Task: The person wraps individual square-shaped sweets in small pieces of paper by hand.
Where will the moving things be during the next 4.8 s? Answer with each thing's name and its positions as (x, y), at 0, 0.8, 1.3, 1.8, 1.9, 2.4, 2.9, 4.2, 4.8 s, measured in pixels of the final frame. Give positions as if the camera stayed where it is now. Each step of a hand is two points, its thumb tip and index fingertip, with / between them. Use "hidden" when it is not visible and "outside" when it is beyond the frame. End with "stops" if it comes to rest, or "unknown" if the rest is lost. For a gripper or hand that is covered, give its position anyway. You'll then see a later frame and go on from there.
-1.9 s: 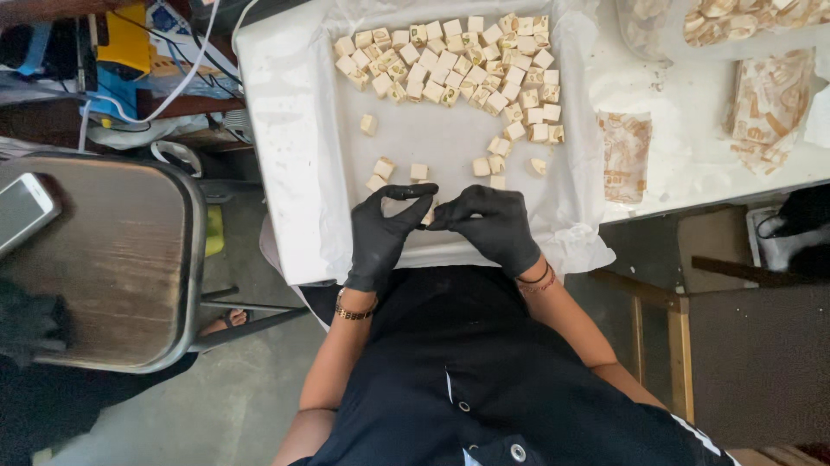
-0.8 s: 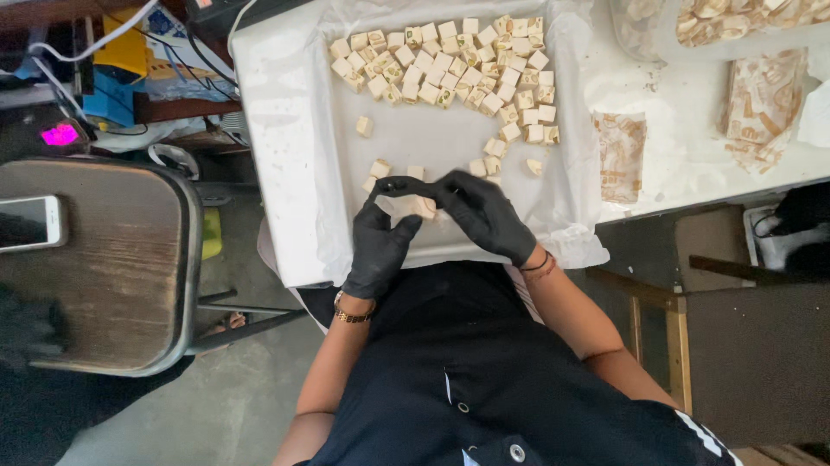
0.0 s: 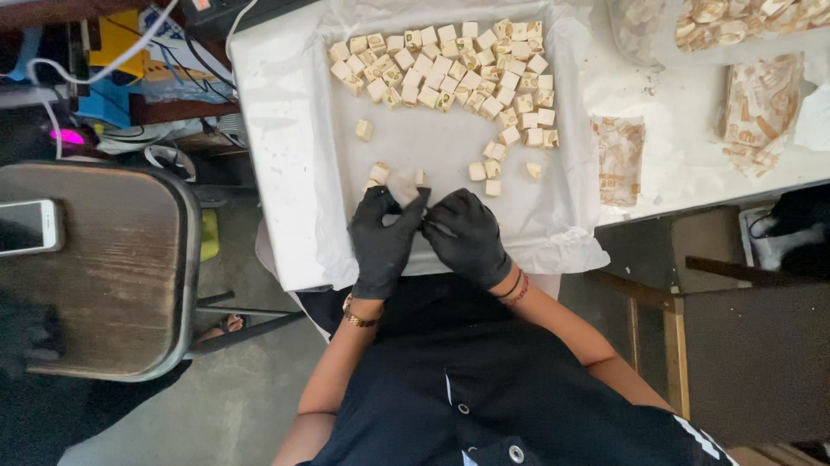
cream square sweet in paper wrapper: (420, 211) (429, 245) (431, 219) (412, 240) (414, 240) (421, 220) (425, 214) (536, 172) (527, 190)
left hand: (421, 195)/(403, 215) (433, 236)/(435, 251) (448, 223)/(436, 207) (421, 212)/(416, 244) (420, 218)/(418, 242) (440, 233)/(420, 219) (446, 230)/(434, 195) (440, 217)/(439, 195) (440, 214)/(440, 195)
right hand: (422, 215)/(432, 219) (428, 237)/(430, 236) (440, 195)/(447, 227) (422, 217)/(418, 211) (422, 218)/(420, 213) (428, 211)/(436, 214) (494, 178)/(447, 215) (502, 173)/(538, 160) (500, 169)/(539, 155)

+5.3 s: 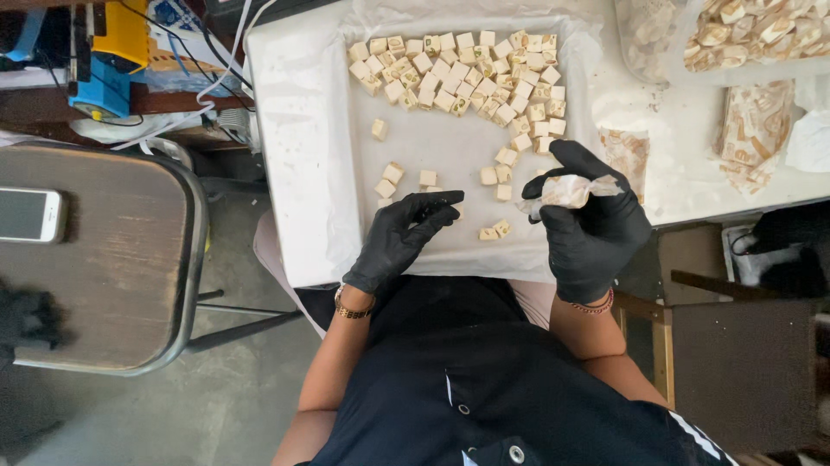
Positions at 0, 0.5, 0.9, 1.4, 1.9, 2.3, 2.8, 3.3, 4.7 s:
cream square sweet in paper wrapper: (565, 192) (556, 190) (547, 198) (572, 187) hidden hidden hidden hidden hidden
translucent printed paper wrapper: hidden hidden hidden hidden hidden (627, 171) (669, 160) (430, 185) (425, 196)
left hand: (458, 214)/(460, 196) (459, 212)/(462, 195) (459, 212)/(463, 196) (457, 210)/(461, 196) (453, 213)/(466, 196) (452, 215)/(465, 197) (445, 210)/(462, 195) (422, 195)/(423, 200) (429, 185)/(434, 201)
right hand: (524, 185)/(562, 172) (522, 191)/(555, 177) (517, 191)/(541, 177) (715, 140)/(739, 119) (807, 105)/(814, 73) (642, 153)/(660, 157) (714, 131)/(706, 141) (434, 218)/(425, 220) (442, 205)/(432, 171)

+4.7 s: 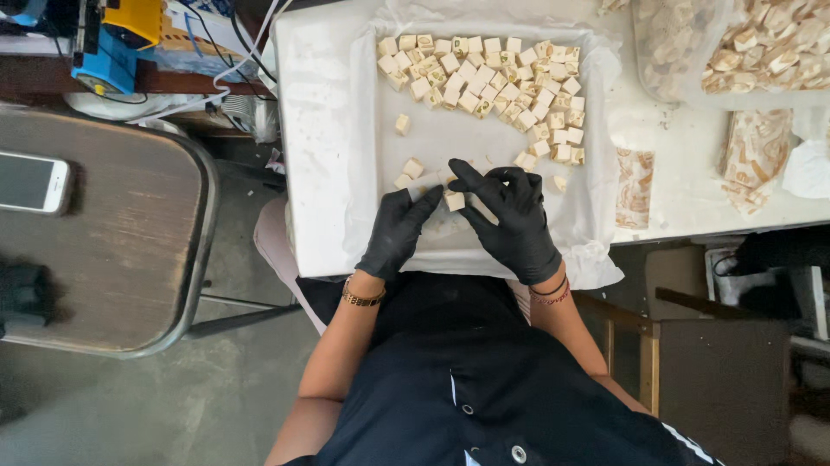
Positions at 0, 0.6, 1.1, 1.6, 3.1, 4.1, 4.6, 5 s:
translucent printed paper wrapper: (447, 190) (455, 193) (475, 209) (482, 208) (486, 247) (454, 216) (457, 222) (445, 213)
cream square sweet: (454, 199) (447, 195) (473, 211) (475, 212) (484, 249) (459, 219) stops
left hand: (453, 180)/(455, 196) (465, 200)/(452, 185) (468, 204)/(481, 202) (498, 213)/(480, 204) (488, 271)/(480, 235) (455, 209)/(439, 210) (474, 228)/(448, 201) (459, 209)/(436, 213)
right hand: (462, 201)/(457, 166) (453, 245)/(457, 196) (466, 216)/(494, 210) (513, 183)/(519, 207) (468, 260)/(481, 231) (481, 224)/(489, 231) (483, 209)/(464, 230) (457, 229)/(461, 225)

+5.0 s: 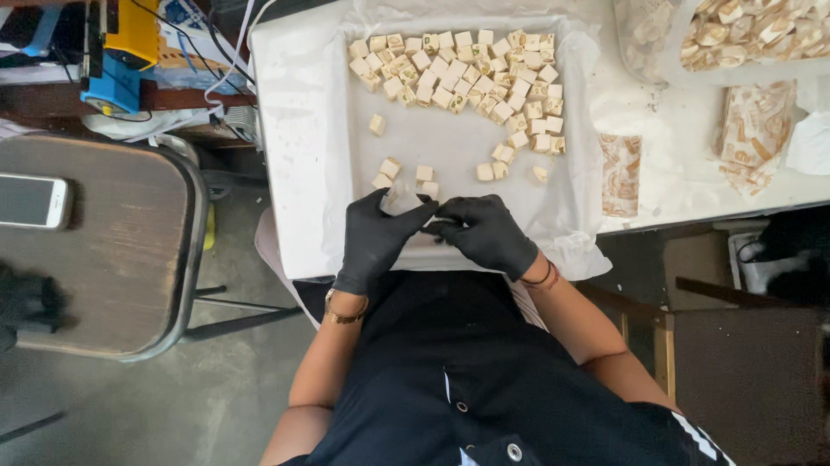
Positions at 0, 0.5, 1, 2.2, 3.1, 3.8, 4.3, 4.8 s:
translucent printed paper wrapper: (418, 211) (444, 195) (427, 167) (438, 221) (439, 213) (446, 209) hidden hidden
cream square sweet: (429, 220) (428, 197) (427, 173) (438, 221) (439, 213) (448, 207) hidden hidden
left hand: (431, 206)/(409, 211) (460, 205)/(434, 194) (450, 170)/(423, 151) (443, 231)/(454, 215) (453, 220)/(445, 215) (434, 196)/(437, 179) (401, 180)/(400, 156) (399, 180)/(404, 158)
right hand: (430, 226)/(434, 222) (448, 214)/(453, 220) (443, 199)/(436, 190) (440, 220)/(455, 224) (451, 207)/(450, 202) (469, 198)/(467, 212) unknown

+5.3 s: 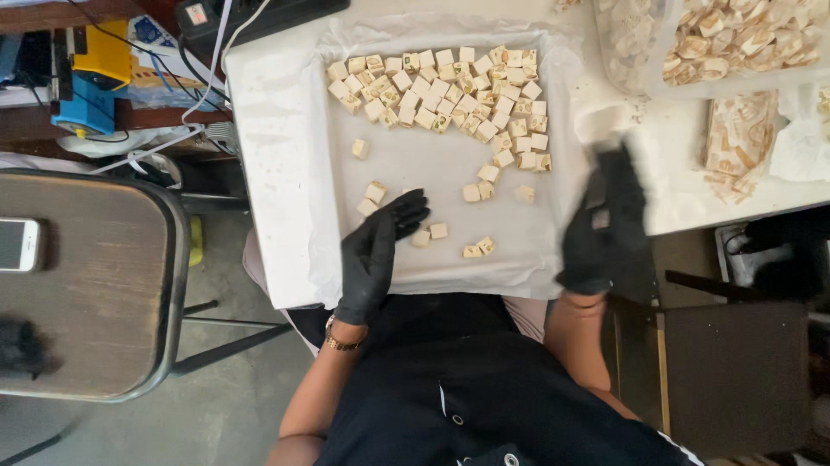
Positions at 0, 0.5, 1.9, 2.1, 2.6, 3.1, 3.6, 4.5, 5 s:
translucent printed paper wrapper: (604, 132) (391, 212) (419, 201) (421, 202) (412, 211) (433, 223) (431, 231) (442, 232) (446, 244)
left hand: (387, 218)/(412, 197) (377, 195)/(373, 193) (414, 197)/(413, 194) (422, 206)/(422, 206) (415, 215)/(414, 217) (430, 238)/(415, 221) (429, 236)/(429, 226) (450, 245)/(434, 228) (441, 258)/(433, 246)
right hand: (618, 169)/(623, 154) (421, 273)/(412, 254) (436, 231)/(457, 210) (422, 231)/(440, 211) (417, 254)/(443, 186) (445, 248)/(451, 207) (429, 246)/(449, 225) (447, 212)/(471, 217) (444, 239)/(444, 230)

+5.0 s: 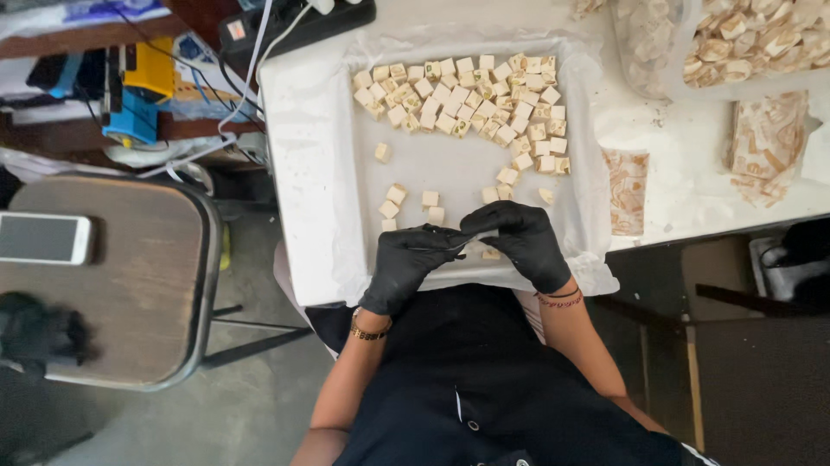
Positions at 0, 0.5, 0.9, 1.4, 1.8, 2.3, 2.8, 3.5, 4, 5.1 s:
translucent printed paper wrapper: (467, 239) (467, 247) (466, 250) (441, 240) (420, 228) (434, 247) (430, 248) (430, 211) (457, 275) (447, 240)
cream square sweet: hidden hidden hidden (441, 243) (433, 233) (436, 247) (441, 250) (432, 206) hidden (447, 240)
left hand: (462, 254)/(455, 241) (470, 264)/(461, 248) (465, 265)/(463, 249) (458, 246)/(450, 220) (452, 225)/(438, 218) (451, 253)/(432, 230) (459, 266)/(443, 237) (453, 214)/(430, 210) (455, 271)/(443, 289) (456, 236)/(457, 250)
right hand: (465, 235)/(466, 227) (452, 262)/(458, 232) (455, 264)/(461, 239) (451, 246)/(457, 228) (448, 238)/(457, 243) (466, 221)/(451, 237) (451, 253)/(449, 256) (447, 245)/(449, 241) (453, 280)/(451, 249) (455, 234)/(458, 219)

